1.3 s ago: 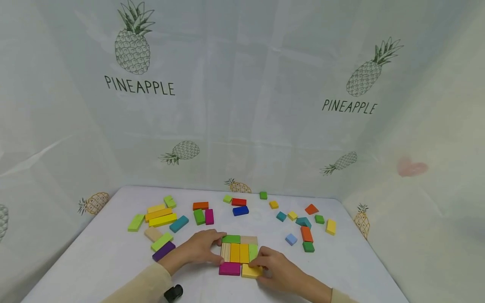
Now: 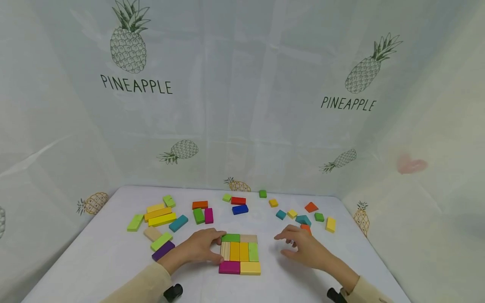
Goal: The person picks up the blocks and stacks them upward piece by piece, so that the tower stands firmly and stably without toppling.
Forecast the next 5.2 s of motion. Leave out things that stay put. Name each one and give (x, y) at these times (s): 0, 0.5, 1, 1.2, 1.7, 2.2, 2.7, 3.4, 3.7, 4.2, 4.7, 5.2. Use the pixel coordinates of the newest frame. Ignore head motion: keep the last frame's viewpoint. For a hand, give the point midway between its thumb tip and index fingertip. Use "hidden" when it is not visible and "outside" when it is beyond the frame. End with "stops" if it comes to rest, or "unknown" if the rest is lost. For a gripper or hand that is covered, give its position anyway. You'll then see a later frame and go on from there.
orange rectangular block: (305, 228) (305, 228) (306, 233) (306, 233) (298, 229) (262, 243) (252, 249) stops
left hand: (226, 251) (226, 251) (226, 251) (226, 251) (226, 251) (226, 251) (226, 251) (226, 251) (226, 251) (226, 241) (235, 213) (240, 214)
right hand: (280, 250) (310, 236) (308, 238) (308, 238) (299, 232) (262, 247) (250, 254) stops

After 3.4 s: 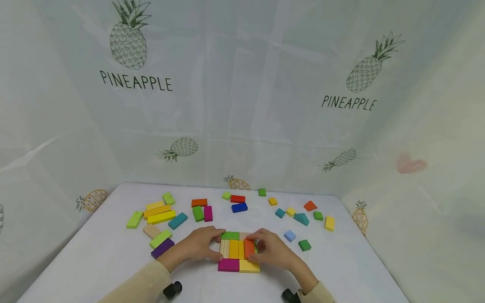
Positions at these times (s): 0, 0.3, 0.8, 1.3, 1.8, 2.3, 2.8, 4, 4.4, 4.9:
dark blue rectangular block: (239, 207) (239, 207) (239, 207) (239, 207) (240, 207) (234, 214) (233, 215) (230, 241) (229, 247) (230, 247)
left hand: (225, 249) (225, 250) (226, 239) (234, 212) (239, 213) (236, 215) (235, 217) (234, 245) (234, 254) (234, 254)

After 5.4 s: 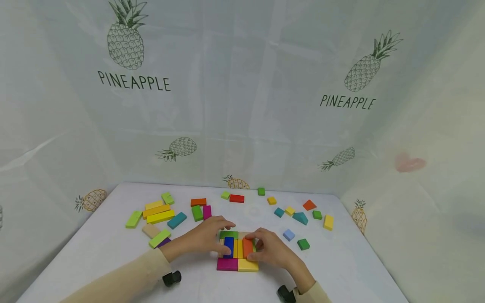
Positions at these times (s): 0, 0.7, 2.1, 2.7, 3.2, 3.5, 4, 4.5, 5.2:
long bright yellow block: (161, 216) (161, 216) (161, 216) (164, 212) (208, 224) (226, 232) (237, 239) stops
left hand: (234, 244) (224, 220) (158, 221) (162, 218) (208, 229) (226, 236) (238, 244) (234, 244) (233, 244)

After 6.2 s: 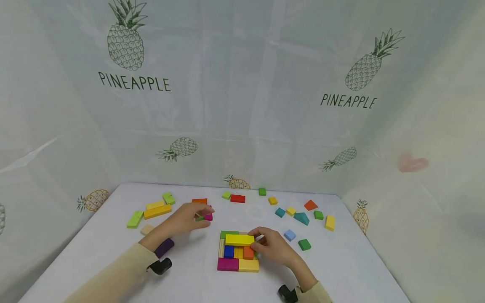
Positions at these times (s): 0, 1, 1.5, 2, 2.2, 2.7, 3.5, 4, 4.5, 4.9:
long golden yellow block: (158, 211) (159, 211) (160, 212) (160, 214) (160, 209) (191, 214) (227, 240) (239, 246) stops
left hand: (211, 221) (157, 215) (157, 218) (156, 218) (158, 213) (191, 219) (230, 244) (241, 250) (242, 254) (234, 248)

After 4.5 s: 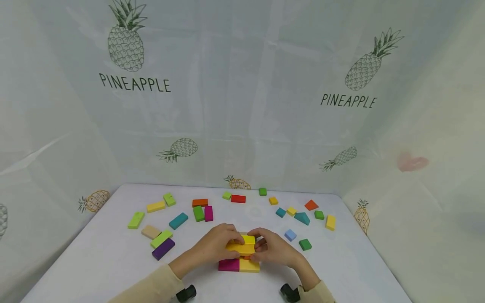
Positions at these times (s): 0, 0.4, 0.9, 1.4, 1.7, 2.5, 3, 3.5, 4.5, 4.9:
red rectangular block: (239, 199) (239, 199) (239, 199) (239, 199) (239, 199) (239, 199) (239, 199) (239, 198) (242, 208) (242, 208)
left hand: (243, 254) (235, 248) stops
right hand: (249, 250) (249, 250) (249, 251) (248, 251) (248, 252) (259, 236) (253, 209) (246, 206) (246, 212) (245, 211)

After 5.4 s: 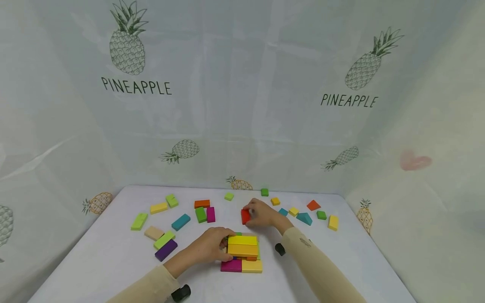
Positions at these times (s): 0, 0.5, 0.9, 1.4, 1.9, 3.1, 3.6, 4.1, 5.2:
red rectangular block: (246, 216) (250, 225) (250, 241) stops
magenta rectangular block: (211, 215) (211, 215) (211, 215) (211, 215) (211, 215) (210, 215) (217, 220) (232, 237) (238, 243)
left hand: (235, 252) (235, 252) (235, 251) (235, 252) (235, 252) (212, 218) (219, 224) (236, 242) (241, 249)
right hand: (246, 220) (248, 229) (248, 246) stops

